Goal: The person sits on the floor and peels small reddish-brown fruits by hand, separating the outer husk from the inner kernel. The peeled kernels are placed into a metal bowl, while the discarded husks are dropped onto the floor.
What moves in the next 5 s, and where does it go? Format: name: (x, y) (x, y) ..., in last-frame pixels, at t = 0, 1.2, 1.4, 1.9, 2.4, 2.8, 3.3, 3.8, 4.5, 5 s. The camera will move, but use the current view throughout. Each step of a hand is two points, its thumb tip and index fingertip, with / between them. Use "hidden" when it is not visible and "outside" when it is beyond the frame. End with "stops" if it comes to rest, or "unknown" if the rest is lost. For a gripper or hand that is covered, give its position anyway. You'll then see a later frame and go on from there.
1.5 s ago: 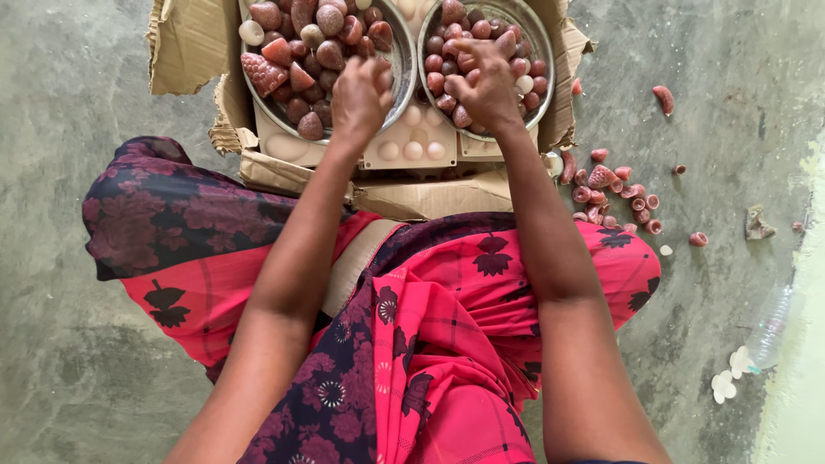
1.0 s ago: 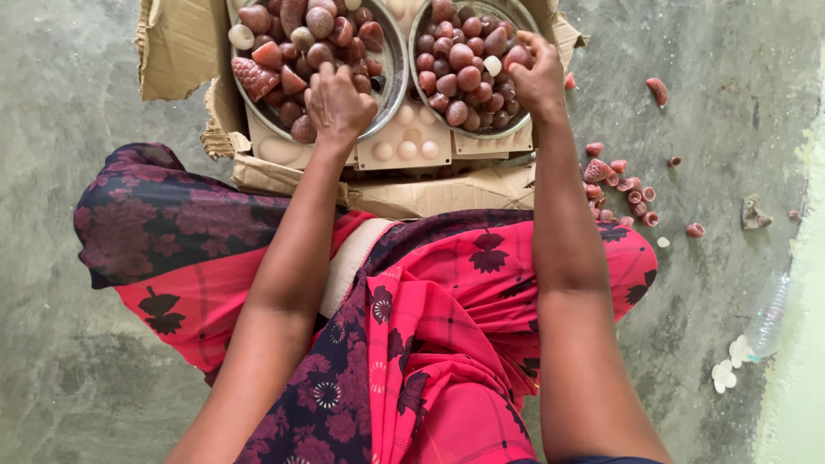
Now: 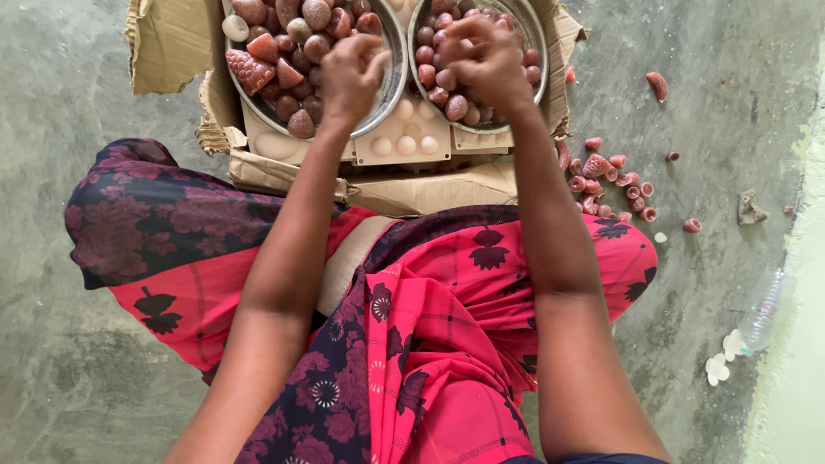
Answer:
hollow red fruit shell: hidden hidden hidden hidden hidden (399, 77) (437, 101) (437, 103) (444, 96) (449, 91)
left hand: (384, 53)/(380, 47) (380, 79)/(380, 78) (379, 75)/(380, 62) (381, 87)/(382, 74) (386, 92)/(395, 75) (409, 99)/(417, 73) (441, 107)/(444, 93) (439, 105)/(445, 97) (460, 77)/(446, 100) (448, 62)/(454, 82)
right hand: (451, 67)/(454, 33) (522, 57)/(531, 51) (519, 69)/(522, 60) (504, 84)/(505, 81) (472, 93)/(476, 88) (468, 89)/(471, 81) (469, 129)/(480, 121) (465, 114)/(467, 109) (480, 144)/(491, 146) (477, 148)/(490, 136)

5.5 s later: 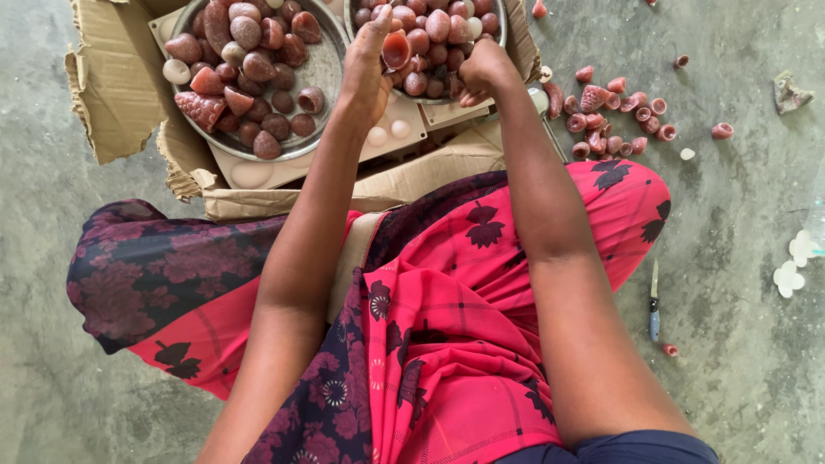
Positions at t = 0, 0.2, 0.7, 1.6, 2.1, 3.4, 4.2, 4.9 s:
hollow red fruit shell: (396, 49) (396, 48) (416, 47) hidden hidden hidden hidden hidden
left hand: (380, 15)/(395, 24) (381, 13)/(395, 22) (393, 14)/(416, 21) (289, 65)/(224, 7) (286, 61)/(279, 16) (360, 7)/outside (367, 9)/outside (368, 12)/outside
right hand: (465, 74)/(464, 87) (442, 80)/(452, 89) (437, 37)/(433, 40) (457, 60)/(472, 44) (453, 43)/(464, 32) (444, 5)/(432, 14) (507, 35)/(507, 37) (502, 55)/(509, 54)

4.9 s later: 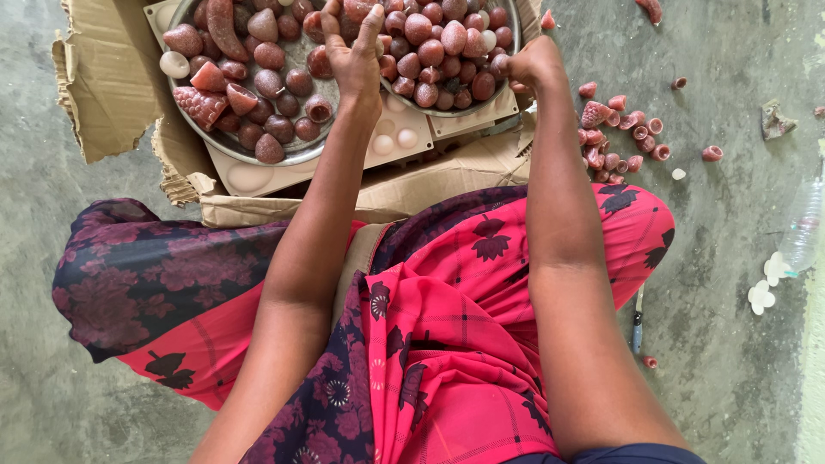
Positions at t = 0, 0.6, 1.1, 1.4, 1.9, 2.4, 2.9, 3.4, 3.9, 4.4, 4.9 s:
reddish oval fruit: (360, 6) (411, 22) hidden hidden hidden hidden hidden hidden hidden hidden hidden
dark brown round fruit: hidden (388, 31) (401, 22) (383, 12) (386, 18) hidden hidden hidden hidden hidden hidden
pale beige round shell: hidden hidden hidden (396, 50) (400, 59) (379, 53) (340, 45) (335, 20) outside outside hidden
left hand: (376, 13)/outside (423, 39)/(410, 10) (421, 47)/(415, 6) (396, 13)/(393, 0) (394, 5)/(397, 16) (373, 10)/(385, 30) (327, 20)/(336, 15) (334, 24)/(325, 9) (286, 46)/(237, 1) (264, 31)/outside (271, 35)/outside
right hand: (502, 67)/(509, 66) (480, 34)/(486, 4) (436, 43)/(427, 23) (501, 28)/(510, 19) (511, 35)/(513, 27) (427, 7)/outside (433, 9)/outside outside outside outside outside

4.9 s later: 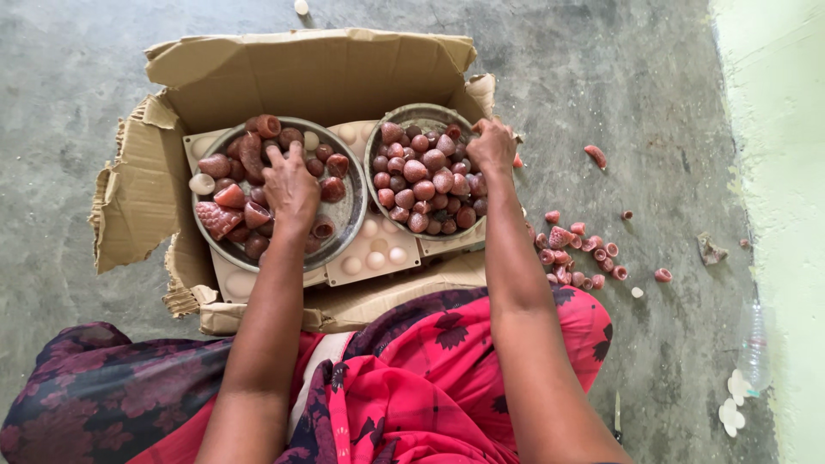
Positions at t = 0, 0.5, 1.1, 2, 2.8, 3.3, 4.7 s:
pinkish red fruit: hidden hidden (322, 134) (355, 160) (329, 164) (319, 151) hidden
left hand: (302, 172)/(298, 145) (308, 169)/(301, 143) (331, 147)/(322, 128) (348, 161)/(357, 147) (322, 145)/(327, 142) (323, 164)/(311, 119) (330, 193)/(297, 144)
right hand: (476, 142)/(474, 133) (451, 132)/(456, 122) (453, 130)/(455, 124) (452, 123)/(444, 115) (393, 114)/(386, 101) (360, 119)/(361, 114) (316, 176)/(303, 136)

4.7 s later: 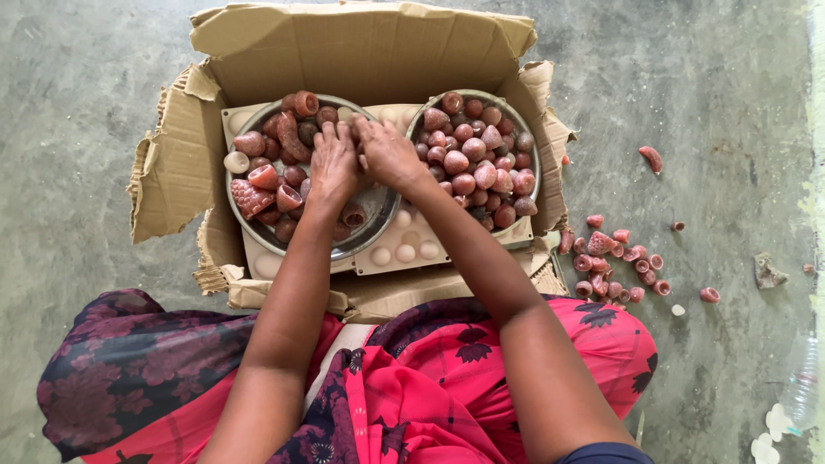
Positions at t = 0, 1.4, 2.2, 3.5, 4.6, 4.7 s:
left hand: (372, 176)/(345, 122) (383, 131)/(381, 139) (364, 114)/(373, 132) (358, 110)/(374, 126) (361, 104)/(325, 80) (341, 117)/(305, 77)
right hand: (361, 157)/(352, 114) (407, 135)/(399, 101) (480, 103)/(494, 97) (433, 104)/(420, 85) (412, 117)/(408, 107) (465, 95)/(463, 82)

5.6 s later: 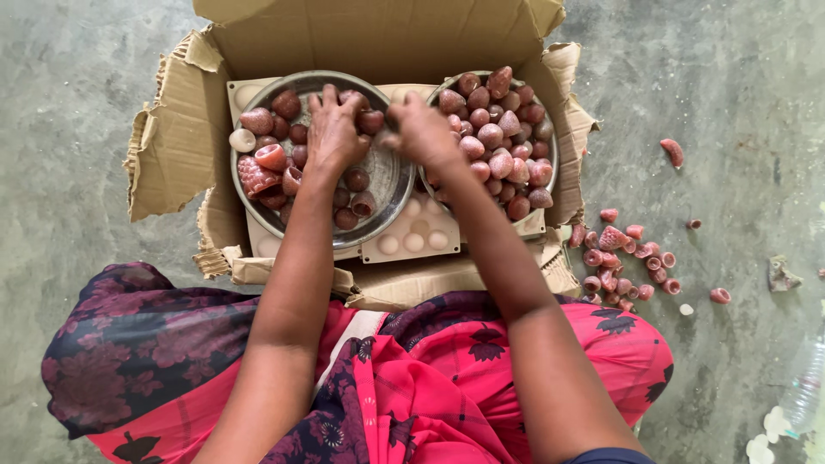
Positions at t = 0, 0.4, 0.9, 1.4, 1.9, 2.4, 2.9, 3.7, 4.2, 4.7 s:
white round shell: (423, 106) (447, 101) (466, 106) (491, 113) (522, 121) stops
reddish round fruit: (370, 121) (378, 121) (389, 101) (456, 97) hidden hidden hidden hidden hidden hidden
orange-red hollow shell: (351, 99) (358, 99) (362, 87) (381, 117) (416, 102) (448, 88) (481, 129) hidden hidden hidden
dark hollow fruit shell: hidden hidden hidden hidden hidden hidden (455, 143) (458, 159) (458, 160) (466, 150)
left hand: (364, 145)/(365, 104) (373, 141)/(374, 110) (399, 121)/(381, 91) (409, 135)/(401, 119) outside (447, 104)/(445, 71) (482, 142)/(476, 125) (465, 143)/(480, 114) (466, 144)/(477, 106) (460, 114)/(471, 108)
right hand: (387, 136)/(391, 112) (437, 102)/(446, 83) (475, 81)/(483, 71) (451, 109)/(451, 80) (598, 65)/(604, 50) (532, 125)/(538, 106) (495, 123)/(494, 110) (527, 129)/(533, 118) (530, 128)/(536, 123) (538, 138)/(548, 131)

